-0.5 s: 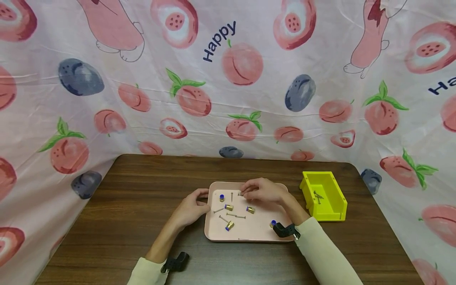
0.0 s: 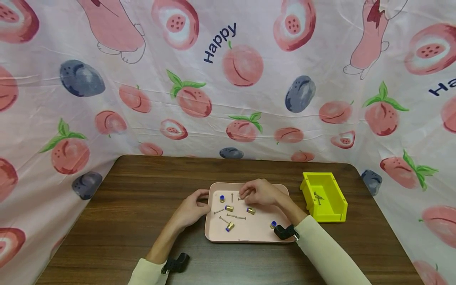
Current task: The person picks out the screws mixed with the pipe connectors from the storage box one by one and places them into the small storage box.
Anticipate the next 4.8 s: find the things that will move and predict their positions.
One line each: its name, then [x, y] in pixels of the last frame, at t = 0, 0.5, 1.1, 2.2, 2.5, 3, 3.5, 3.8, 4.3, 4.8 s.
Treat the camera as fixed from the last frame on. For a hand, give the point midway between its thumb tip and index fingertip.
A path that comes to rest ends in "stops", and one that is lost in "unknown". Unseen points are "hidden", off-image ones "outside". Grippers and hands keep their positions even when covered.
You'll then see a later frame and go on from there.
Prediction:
long silver screw: [242, 199] [243, 201] [243, 206] [241, 202] [242, 198] [247, 196] [255, 192] [261, 188] [268, 189] [275, 186]
right hand: [235, 198] [237, 198] [238, 204] [237, 202] [238, 199] [242, 196] [250, 193] [255, 190] [262, 191] [269, 188]

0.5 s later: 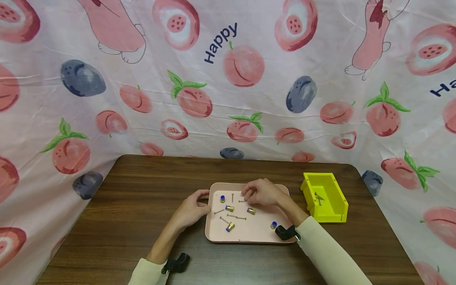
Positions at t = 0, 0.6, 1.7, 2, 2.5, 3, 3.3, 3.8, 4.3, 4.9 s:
long silver screw: [243, 201] [243, 207] [241, 202] [242, 199] [248, 196] [255, 192] [261, 188] [269, 189] [276, 187] [291, 183]
right hand: [237, 199] [239, 204] [237, 202] [238, 199] [242, 196] [250, 193] [256, 190] [263, 191] [269, 189] [284, 185]

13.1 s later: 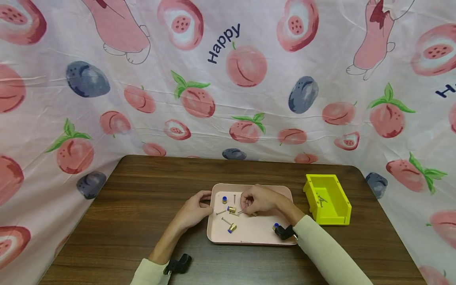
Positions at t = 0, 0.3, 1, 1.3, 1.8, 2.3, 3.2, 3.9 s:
long silver screw: [240, 211] [241, 210] [249, 200] [254, 196] [264, 195] [277, 192] [314, 187] [324, 199]
right hand: [237, 210] [238, 209] [245, 199] [249, 198] [258, 197] [269, 192] [305, 183] [322, 182]

